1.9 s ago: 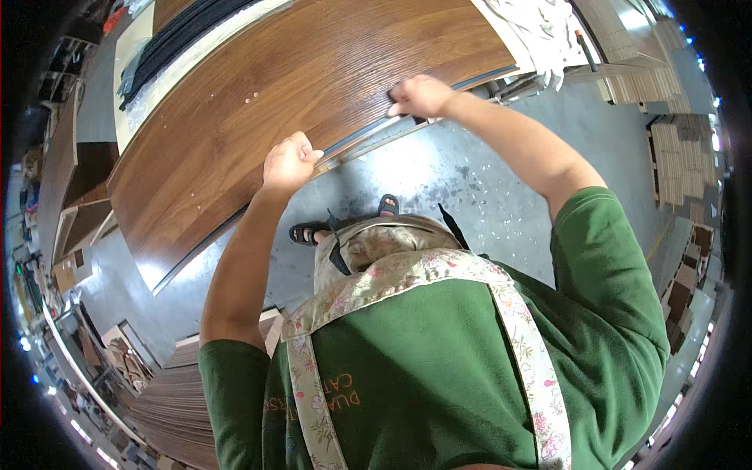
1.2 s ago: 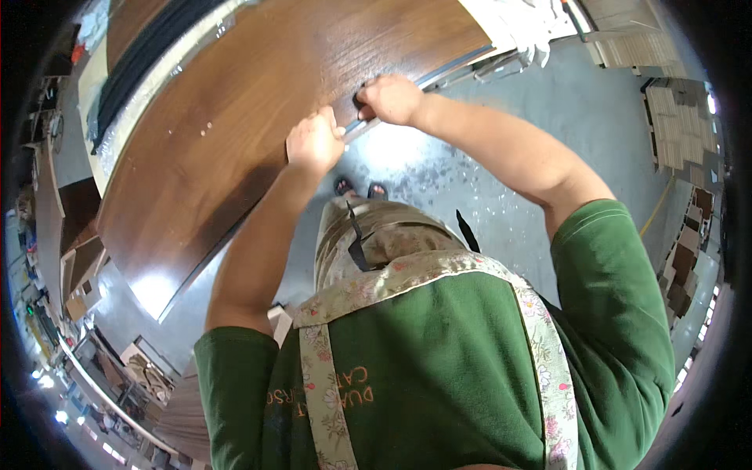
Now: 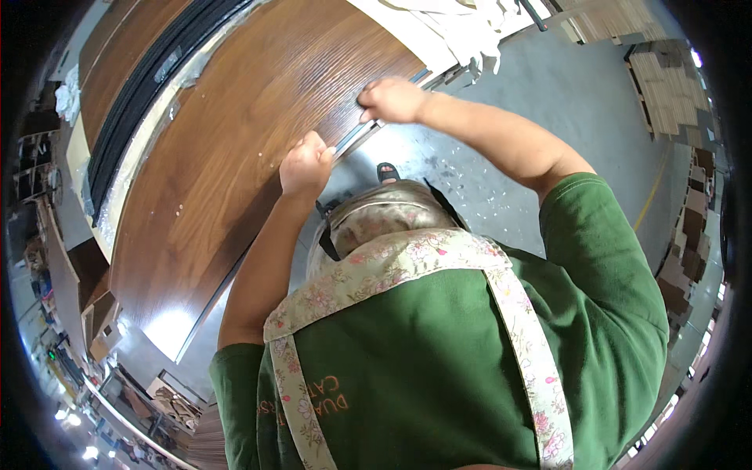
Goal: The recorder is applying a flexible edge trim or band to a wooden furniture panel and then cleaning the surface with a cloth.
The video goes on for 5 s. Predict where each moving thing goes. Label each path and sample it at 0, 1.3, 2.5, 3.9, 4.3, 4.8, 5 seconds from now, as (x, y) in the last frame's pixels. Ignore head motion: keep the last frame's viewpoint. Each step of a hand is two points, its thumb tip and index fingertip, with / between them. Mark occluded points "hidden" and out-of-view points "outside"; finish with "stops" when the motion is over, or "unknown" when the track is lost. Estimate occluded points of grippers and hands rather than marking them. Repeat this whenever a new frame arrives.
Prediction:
long dark edge trim strip: (336, 148) (317, 167) (277, 205) (249, 264) (253, 250) (251, 246) (247, 251)
left hand: (333, 149)/(321, 149) (380, 124)/(379, 111) (340, 166)/(348, 145) (284, 228)/(283, 213) (252, 260)/(263, 256) (246, 257)/(256, 256) (258, 273)/(254, 266)
right hand: (368, 117)/(375, 103) (406, 84)/(413, 103) (360, 136)/(361, 153) (327, 177)/(330, 191) (288, 208)/(295, 219) (275, 221)/(281, 228) (271, 226)/(276, 232)

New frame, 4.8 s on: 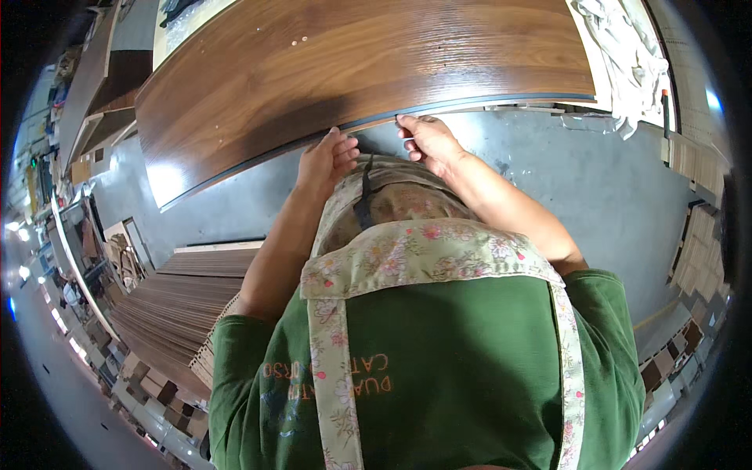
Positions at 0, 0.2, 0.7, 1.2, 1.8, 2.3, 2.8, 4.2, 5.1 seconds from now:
long dark edge trim strip: (353, 125) (361, 129) (440, 167) (435, 170) (425, 156) (412, 118) (441, 105) (423, 164) (398, 127)
left hand: (337, 133)/(346, 139) (345, 155)/(343, 146) (311, 150)/(338, 136) (270, 163)/(288, 152) (253, 165)/(270, 155) (219, 173)/(230, 166) (225, 168)/(231, 156) (194, 199)/(201, 189) (213, 172)/(209, 164)
right hand: (400, 116)/(400, 127) (392, 119)/(390, 129) (385, 129)/(375, 134) (327, 147)/(328, 151) (307, 144)/(305, 149) (269, 148)/(265, 153) (279, 133)/(275, 139) (225, 177)/(227, 177) (231, 162)/(233, 168)

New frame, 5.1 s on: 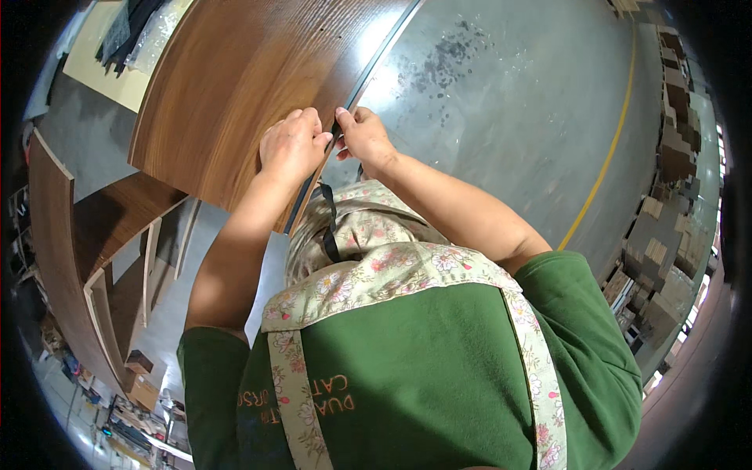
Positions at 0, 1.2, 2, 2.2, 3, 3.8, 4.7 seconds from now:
long dark edge trim strip: (378, 56) (375, 92) (380, 90) (396, 71) (411, 9) stops
left hand: (326, 137)/(314, 131) (302, 216)/(306, 219) (290, 218)/(282, 207) (293, 224)/(244, 202) (367, 99)/(362, 52) outside outside
right hand: (338, 110)/(338, 124) (311, 180)/(309, 182) (304, 201)/(308, 190) (298, 210)/(305, 184) (432, 132)/(433, 136) (492, 84)/(491, 90) outside

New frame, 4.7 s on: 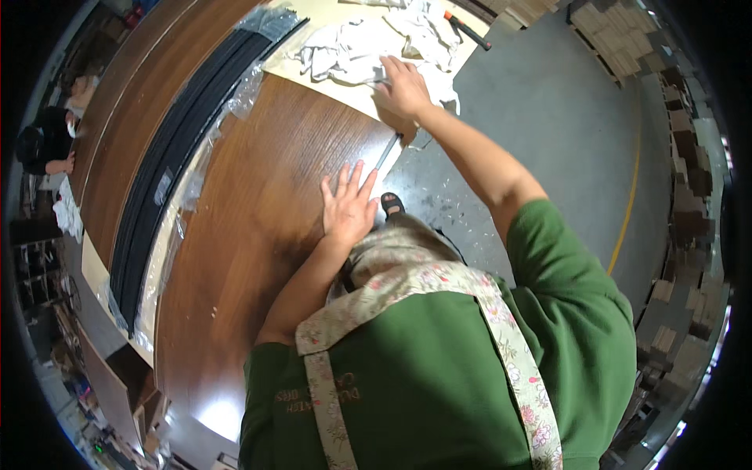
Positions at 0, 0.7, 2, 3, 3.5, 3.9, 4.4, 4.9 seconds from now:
white cleaning cloth: (367, 61) (426, 132) (412, 172) (397, 138) (384, 166) (304, 301) (299, 346) (302, 349)
left hand: (375, 201)/(370, 169) (361, 207)/(354, 179) (389, 144)/(380, 146) (374, 235)/(370, 238) (335, 320)/(339, 318) (344, 378)/(346, 374) (458, 370)/(459, 368) (388, 410)/(391, 405)
right hand: (382, 85)/(386, 67) (399, 114)/(396, 103) (395, 147)/(404, 148) (402, 142)/(385, 138) (375, 210)/(352, 217) (292, 344)/(274, 355) (274, 373)/(264, 384) (280, 375)/(267, 385)

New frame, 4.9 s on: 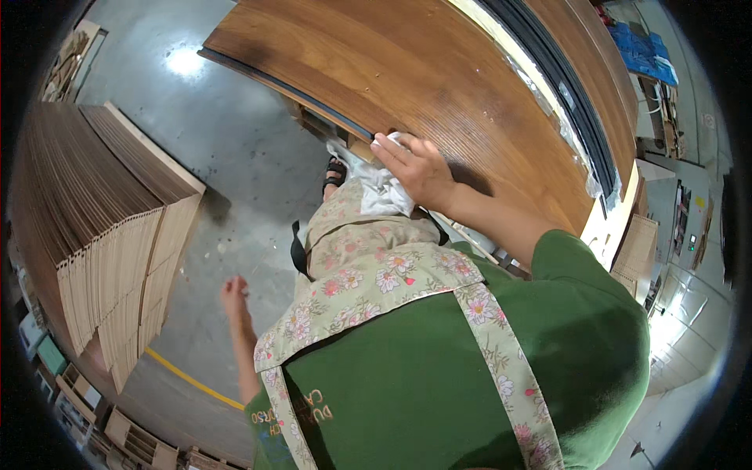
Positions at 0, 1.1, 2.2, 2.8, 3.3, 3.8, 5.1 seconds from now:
white cleaning cloth: (381, 182) (478, 248) (449, 177) (272, 37) (175, 117) (228, 54) (204, 78)
left hand: (242, 275)/(246, 276) (270, 92)/(279, 104) (288, 99)/(300, 118) (246, 131)/(252, 135) (174, 127)/(169, 115) (220, 51)/(231, 53) (206, 73)/(211, 73)
right hand: (391, 166)/(375, 143) (503, 253)/(503, 242) (391, 146)/(387, 124) (200, 59)/(190, 55) (223, 46)/(223, 33) (264, 46)/(263, 34) (267, 43)/(264, 31)

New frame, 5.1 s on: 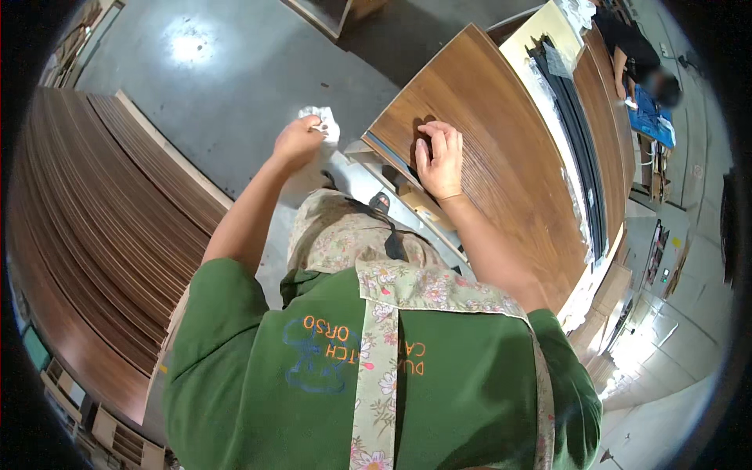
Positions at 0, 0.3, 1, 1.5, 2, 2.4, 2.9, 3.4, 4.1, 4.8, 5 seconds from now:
white cleaning cloth: (317, 132) (317, 118) (301, 139) (338, 102) (335, 127) (342, 118) (351, 135) (335, 137) (301, 119) (329, 70) (406, 43)
left hand: (324, 129)/(323, 126) (307, 114)/(310, 118) (319, 132)/(304, 133) (306, 97)/(296, 45) (347, 106)/(347, 107) (362, 122)/(365, 116) (364, 123)/(364, 121) (359, 120)/(356, 115) (311, 107)/(311, 105) (285, 29)/(310, 29) (244, 3)/(262, 0)
right hand: (423, 141)/(425, 128) (405, 138)/(409, 125) (335, 144)/(336, 122) (386, 80)/(374, 75) (395, 140)/(394, 120) (385, 148)/(384, 140) (384, 146)/(385, 138) (380, 139)/(382, 134) (397, 114)/(393, 113) (371, 91)/(370, 87) (497, 41)/(476, 28)

